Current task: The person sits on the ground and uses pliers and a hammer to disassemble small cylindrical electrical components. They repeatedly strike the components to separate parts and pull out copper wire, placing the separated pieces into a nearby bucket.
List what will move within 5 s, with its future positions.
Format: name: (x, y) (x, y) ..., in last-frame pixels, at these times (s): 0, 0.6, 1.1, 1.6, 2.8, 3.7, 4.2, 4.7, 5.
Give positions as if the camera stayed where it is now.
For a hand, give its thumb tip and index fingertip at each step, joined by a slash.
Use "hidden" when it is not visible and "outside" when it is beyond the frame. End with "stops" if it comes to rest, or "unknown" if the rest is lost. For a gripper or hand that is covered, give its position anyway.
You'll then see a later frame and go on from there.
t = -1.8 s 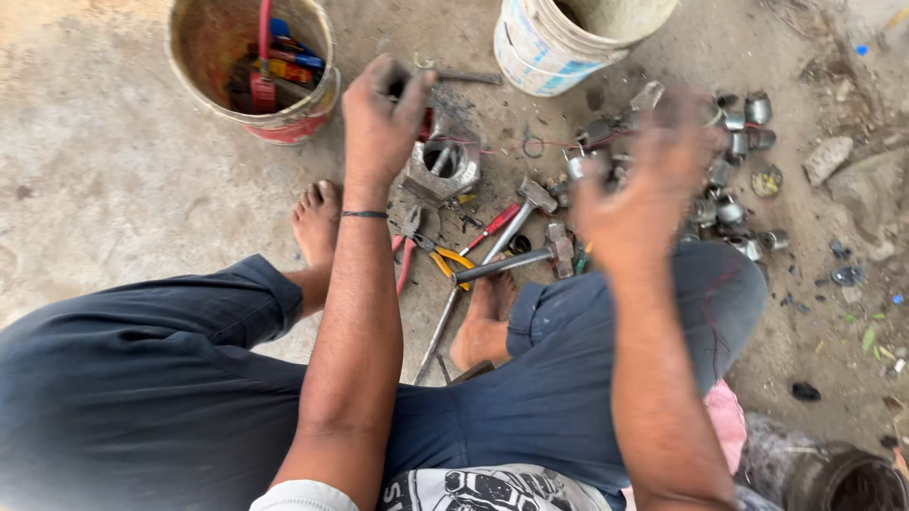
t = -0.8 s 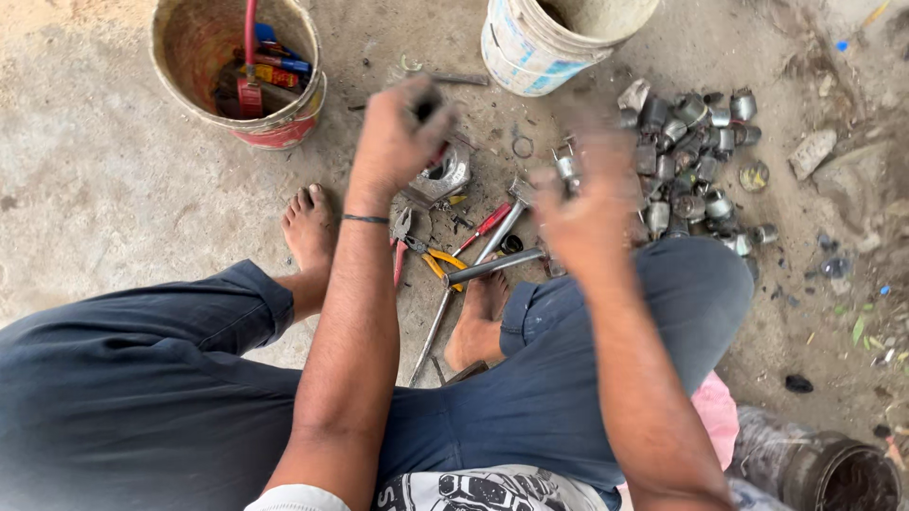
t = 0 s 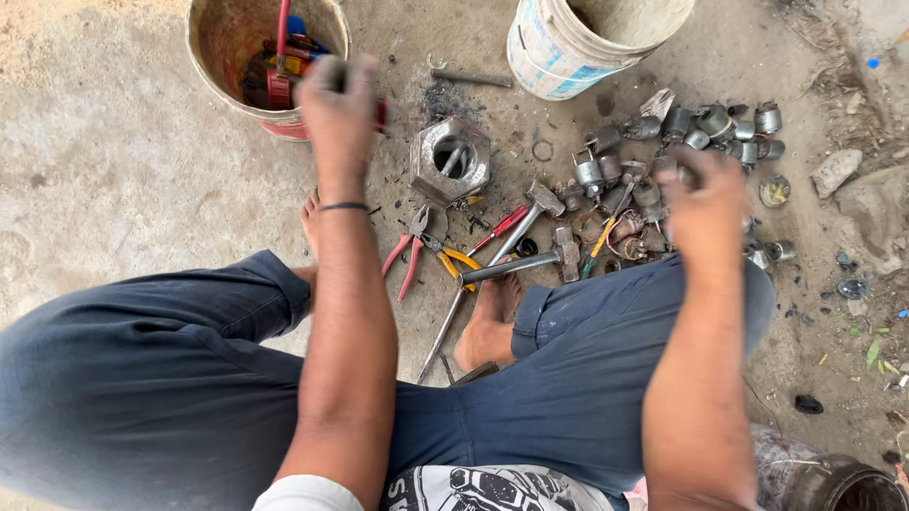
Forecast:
small cylindrical coil with red winding: (375, 112) (454, 137) (470, 142) (408, 106) (498, 155) (467, 123) (478, 141) (416, 119) (401, 120)
thin red copper wire strand: (495, 166) (493, 161) (520, 157) (502, 138) (513, 168) (512, 166) (518, 156) (626, 207) (533, 166)
left hand: (366, 59)/(361, 89) (467, 80)/(446, 102) (486, 87)/(461, 105) (394, 45)/(375, 83) (524, 118)/(485, 129) (463, 71)/(443, 101) (473, 89)/(468, 114) (417, 79)/(408, 100) (405, 70)/(387, 96)
right hand: (660, 166)/(687, 143) (514, 172)/(522, 186) (548, 170)/(544, 170) (561, 167)/(565, 168) (500, 182)/(519, 175) (516, 189)/(510, 159) (533, 159)/(525, 162) (672, 144)/(676, 176) (644, 143)/(660, 144)

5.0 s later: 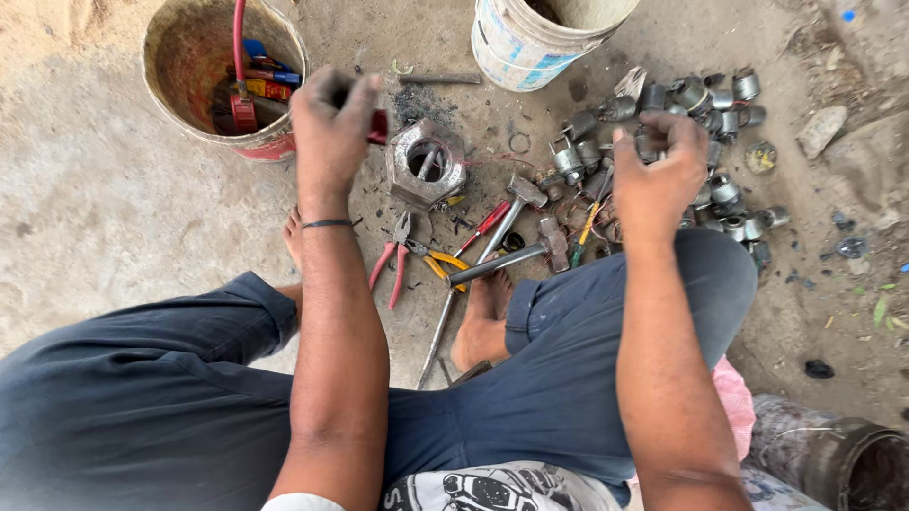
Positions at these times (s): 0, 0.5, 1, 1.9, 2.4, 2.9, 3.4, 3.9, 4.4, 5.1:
small cylindrical coil with red winding: (375, 125) (444, 156) (298, 108) (443, 135) (328, 105) (453, 166) (402, 157) (405, 124) (452, 112) (386, 113)
thin red copper wire strand: (511, 159) (491, 154) (493, 154) (498, 154) (554, 130) (471, 184) hidden hidden hidden hidden
left hand: (374, 74)/(359, 103) (459, 105)/(437, 128) (289, 63)/(278, 83) (447, 96)/(437, 103) (317, 56)/(308, 61) (474, 127)/(465, 111) (405, 108)/(397, 94) (427, 132)/(409, 114) (474, 127)/(467, 106) (393, 98)/(386, 101)
right hand: (619, 127)/(635, 126) (500, 152)/(497, 143) (687, 117)/(687, 117) (508, 171)/(496, 167) (631, 133)/(625, 125) (478, 186)/(479, 161) (531, 158)/(533, 168) (561, 158)/(581, 120) (521, 197)/(522, 183) (561, 167)/(564, 178)

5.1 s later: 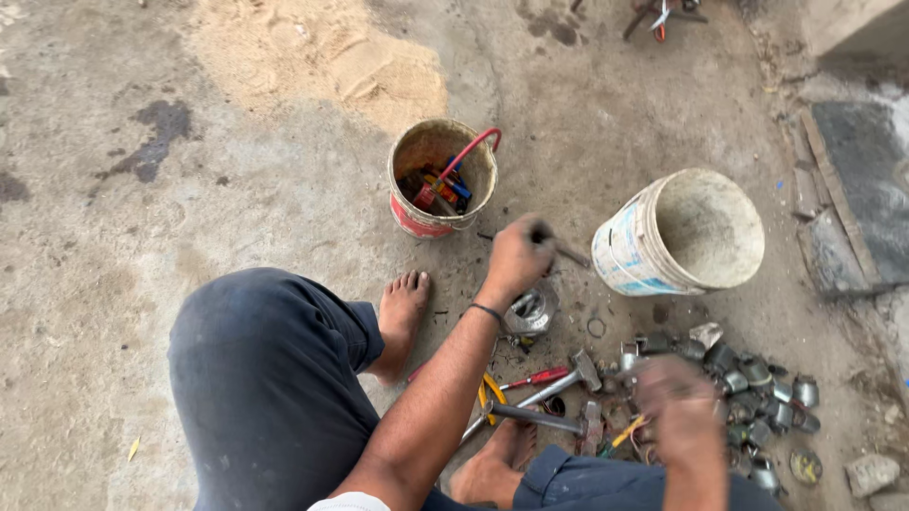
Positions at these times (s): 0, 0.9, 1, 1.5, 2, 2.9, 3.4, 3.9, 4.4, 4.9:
small cylindrical coil with red winding: (544, 253) (600, 323) (600, 303) (561, 277) (608, 316) (592, 322) (556, 271) (535, 253) (566, 331) (547, 270)
left hand: (556, 248)/(550, 246) (631, 299)/(630, 299) (617, 293)/(615, 290) (571, 247)/(573, 251) (618, 288)/(613, 283) (608, 290)/(618, 286) (568, 254)/(571, 256) (543, 226)/(542, 228) (590, 314)/(593, 312) (556, 253)/(560, 252)
right hand: (644, 372)/(638, 382) (656, 362)/(639, 370) (650, 369)/(633, 380) (561, 385)/(563, 389) (593, 353)/(586, 346) (601, 341)/(596, 344) (610, 363)/(604, 361) (579, 380)/(591, 364) (601, 359)/(591, 361) (574, 380)/(564, 376)

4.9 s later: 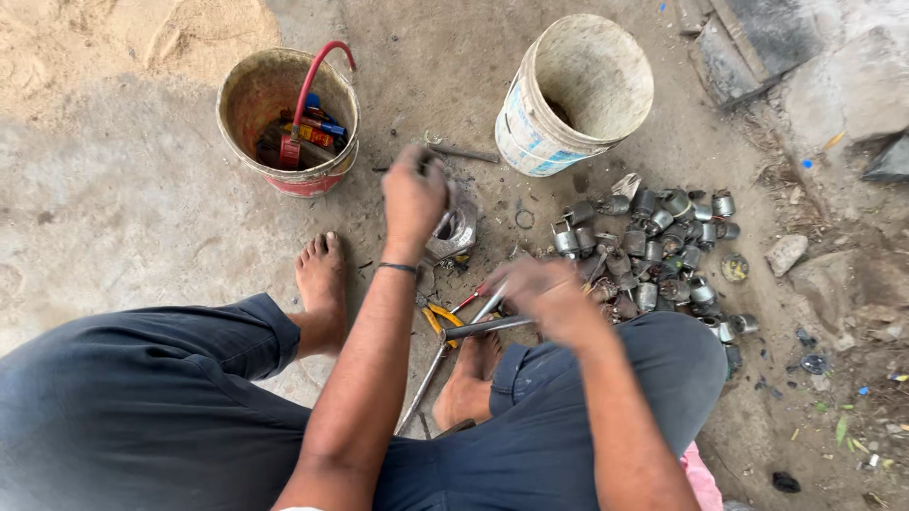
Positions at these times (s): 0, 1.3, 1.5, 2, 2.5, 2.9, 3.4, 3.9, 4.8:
small cylindrical coil with red winding: (439, 182) (448, 177) (456, 201) (437, 196) (465, 236) (450, 201) (385, 167) (477, 192) (432, 169)
thin red copper wire strand: hidden hidden (538, 208) (538, 205) (502, 232) (520, 196) hidden hidden hidden
left hand: (439, 158)/(443, 155) (448, 139)/(447, 137) (467, 160)/(468, 154) (451, 158)/(452, 153) (485, 202)/(484, 193) (462, 156)/(464, 146) (383, 128)/(384, 134) (497, 165)/(495, 159) (428, 131)/(428, 139)
right hand: (510, 279)/(502, 278) (497, 252)/(499, 238) (568, 223)/(560, 213) (561, 225)/(566, 212) (511, 241)/(506, 233) (524, 229)/(519, 213) (520, 285)/(510, 275) (538, 245)/(544, 204) (504, 283)/(494, 272)

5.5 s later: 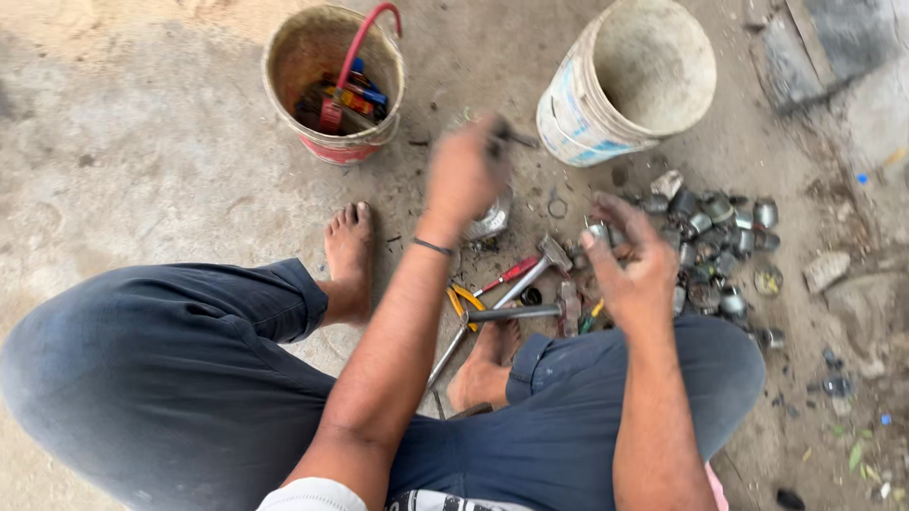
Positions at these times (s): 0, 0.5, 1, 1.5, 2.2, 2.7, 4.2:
small cylindrical coil with red winding: (494, 153) (515, 212) (478, 161) (525, 208) (504, 200) (450, 139) (615, 198)
thin red copper wire strand: hidden (568, 230) (561, 311) (554, 399) hidden hidden hidden
left hand: (511, 145)/(506, 135) (538, 178)/(544, 171) (490, 126)/(487, 126) (563, 179)/(553, 174) (528, 158)/(538, 155) (454, 116)/(453, 108) (633, 190)/(591, 185)
right hand: (578, 246)/(596, 207) (578, 250)/(569, 258) (562, 273)/(563, 284) (538, 260)/(548, 217) (593, 234)/(582, 229) (619, 245)/(611, 241) (631, 222)/(606, 237)

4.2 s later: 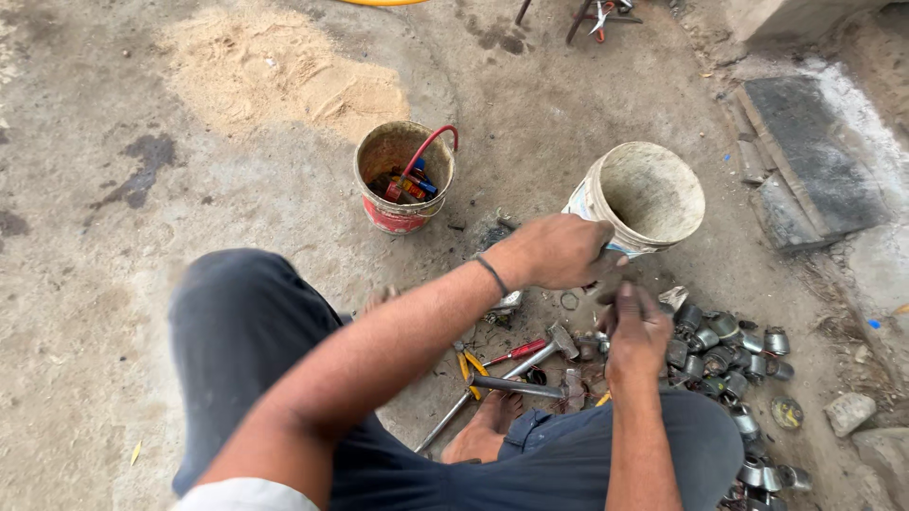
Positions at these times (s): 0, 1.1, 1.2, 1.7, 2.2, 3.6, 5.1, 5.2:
small cylindrical coil with red winding: (606, 263) (526, 256) (545, 280) (560, 271) (541, 267) (556, 309) (551, 305) (555, 324)
left hand: (619, 255)/(589, 252) (547, 253)/(527, 253) (561, 279)/(541, 275) (577, 263)/(556, 271) (555, 243)/(541, 251) (578, 302)/(575, 287) (574, 283)/(562, 277) (582, 301)/(569, 289)
right hand: (620, 290)/(599, 303) (565, 330)/(589, 290) (542, 336)/(568, 291) (540, 338)/(539, 333) (551, 333)/(549, 330) (549, 329)/(545, 320) (522, 345)/(535, 326) (530, 342)/(530, 335)

